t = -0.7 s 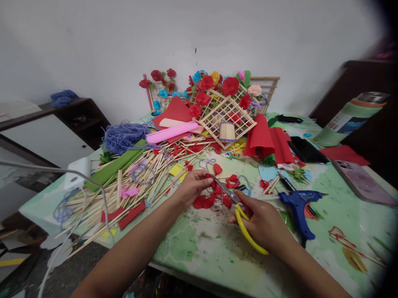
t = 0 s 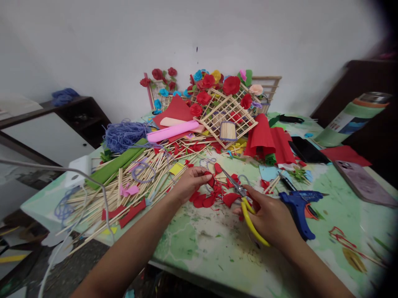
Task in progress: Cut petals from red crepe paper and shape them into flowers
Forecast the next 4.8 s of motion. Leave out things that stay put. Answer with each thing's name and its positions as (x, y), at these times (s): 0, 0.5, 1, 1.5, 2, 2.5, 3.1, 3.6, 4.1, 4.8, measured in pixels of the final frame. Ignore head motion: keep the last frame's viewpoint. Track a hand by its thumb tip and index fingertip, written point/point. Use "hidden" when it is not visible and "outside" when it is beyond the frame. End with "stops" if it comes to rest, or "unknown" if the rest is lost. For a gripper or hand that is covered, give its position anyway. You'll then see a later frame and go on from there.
scissors with yellow and red handles: (248, 204) (241, 208) (242, 209) (243, 200) (245, 214) stops
red paper petal on wire: (211, 180) (213, 178) (212, 179) (211, 173) (222, 184) (225, 165) (228, 157) (222, 156) (234, 134) (212, 153)
left hand: (214, 178)/(211, 177) (218, 183)/(216, 183) (219, 183)/(216, 184) (209, 167)/(211, 167) (218, 206)/(219, 200) (218, 183)/(224, 183) (196, 161)/(198, 161) (195, 161)/(196, 161) (202, 166)/(199, 166) (207, 171)/(203, 169)
right hand: (241, 205)/(243, 186) (237, 212)/(236, 189) (235, 212)/(234, 191) (244, 204)/(245, 187) (225, 191)/(224, 204) (224, 172)/(227, 184) (224, 161)/(228, 165) (224, 163)/(228, 169) (228, 144)/(232, 154) (210, 162)/(213, 171)

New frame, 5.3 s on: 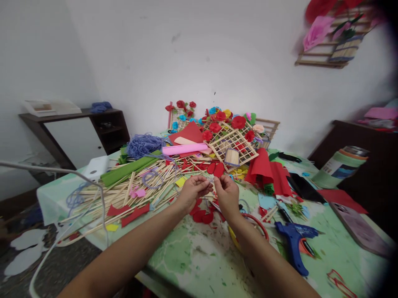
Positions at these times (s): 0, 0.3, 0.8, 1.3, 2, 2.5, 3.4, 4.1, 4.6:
scissors with yellow and red handles: (243, 227) (243, 227) (243, 227) (243, 227) (243, 227) (243, 227) (243, 227) (235, 224) (235, 223)
red paper petal on wire: (219, 170) (219, 171) (218, 170) (217, 170) (216, 170) (217, 170) (217, 170) (224, 191) (224, 191)
right hand: (215, 177)/(217, 186) (215, 178)/(215, 185) (215, 178)/(216, 185) (215, 178)/(214, 184) (213, 180)/(212, 183) (213, 180)/(212, 183) (214, 179)/(212, 182) (237, 219)/(244, 219) (245, 236)/(237, 223)

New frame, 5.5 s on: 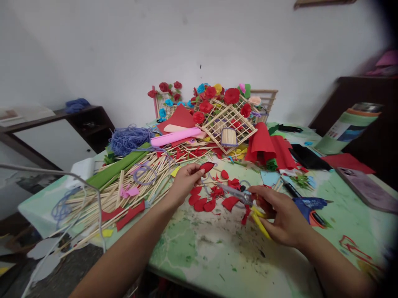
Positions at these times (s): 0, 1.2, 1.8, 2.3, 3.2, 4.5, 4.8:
red paper petal on wire: (206, 167) (217, 179) (219, 182) (218, 182) (218, 182) (217, 186) (216, 189)
left hand: (208, 171)/(204, 175) (218, 184)/(216, 185) (220, 184)/(221, 185) (219, 185)/(219, 185) (220, 185)/(219, 189) (215, 190)/(213, 195) (215, 194)/(212, 199)
right hand: (254, 213)/(246, 192) (244, 206)/(243, 183) (241, 209)/(240, 186) (241, 210)/(240, 186) (241, 212)/(238, 188) (239, 215)/(237, 195) (240, 216)/(237, 196)

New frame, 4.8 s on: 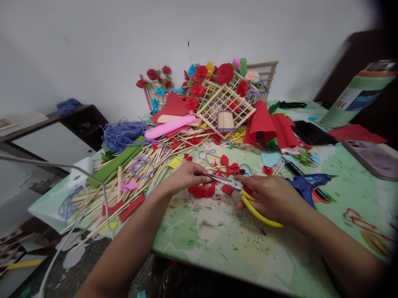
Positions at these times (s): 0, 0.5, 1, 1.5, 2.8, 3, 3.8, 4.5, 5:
scissors with yellow and red handles: (249, 193) (249, 193) (256, 181) (258, 177) (264, 179) (264, 179) (264, 179) (255, 177) (250, 169)
red paper petal on wire: (213, 175) (212, 176) (208, 169) (203, 155) (207, 157) (210, 159) (206, 165) (201, 163) (200, 164)
left hand: (212, 181)/(210, 186) (212, 182)/(207, 188) (211, 173)/(213, 173) (209, 159)/(203, 166) (213, 164)/(209, 167) (217, 169)/(215, 169) (209, 161)/(208, 165) (204, 155)/(203, 163) (204, 156)/(204, 160)
right hand: (239, 200)/(236, 180) (240, 199)/(236, 181) (252, 181)/(255, 170) (258, 179)/(262, 176) (230, 174)/(231, 180) (220, 168)/(222, 179) (210, 192)/(214, 201) (254, 177)/(259, 174) (245, 177)/(249, 176)

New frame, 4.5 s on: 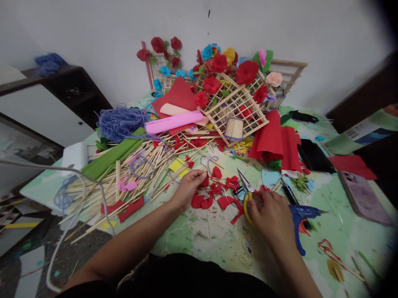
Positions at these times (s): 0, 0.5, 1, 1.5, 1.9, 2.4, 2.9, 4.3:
scissors with yellow and red handles: (253, 199) (251, 195) (261, 204) stops
red paper petal on wire: (217, 172) (217, 172) (217, 172) (223, 168) (222, 160) (205, 169) (208, 171) (219, 179)
red paper petal on wire: (205, 180) (203, 180) (201, 176) (201, 171) (199, 170) (201, 174) (205, 173) (212, 177)
left hand: (209, 173)/(206, 177) (209, 175)/(207, 175) (206, 171)/(202, 171) (207, 174)/(201, 169) (205, 169)/(201, 173) (208, 178)/(203, 175) (208, 179)/(206, 174) (216, 185)/(211, 181)
right hand: (251, 198)/(256, 195) (244, 198)/(248, 196) (230, 200)/(232, 206) (234, 198)/(234, 203) (235, 195)/(230, 187) (219, 205)/(215, 208) (212, 205)/(212, 210) (208, 209)/(214, 217)

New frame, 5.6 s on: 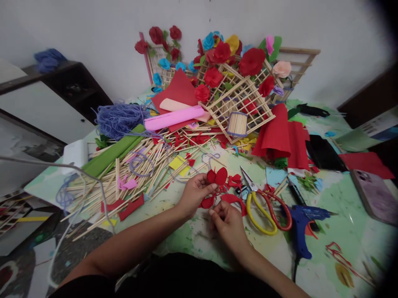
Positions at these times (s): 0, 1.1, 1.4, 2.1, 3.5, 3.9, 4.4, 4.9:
red paper petal on wire: (221, 175) (219, 174) (218, 173) (231, 184) (234, 195) (239, 197) stops
red paper petal on wire: (211, 176) (210, 176) (211, 177) (224, 183) (227, 188) stops
bunch of red paper petals: (208, 201) (208, 203) (207, 202) (212, 202) (233, 200) stops
left hand: (219, 185)/(214, 182) (220, 185)/(215, 183) (220, 184)/(215, 184) (227, 197)/(221, 194) (231, 211)/(226, 210) (230, 214)/(223, 211) (230, 212)/(224, 208) (228, 213)/(223, 207)
right hand: (209, 210)/(214, 217) (209, 213)/(208, 211) (230, 204)/(226, 196) (219, 207)/(216, 214) (237, 196)/(237, 187) (245, 175)/(244, 191) (239, 173)/(244, 189) (241, 174)/(242, 188)

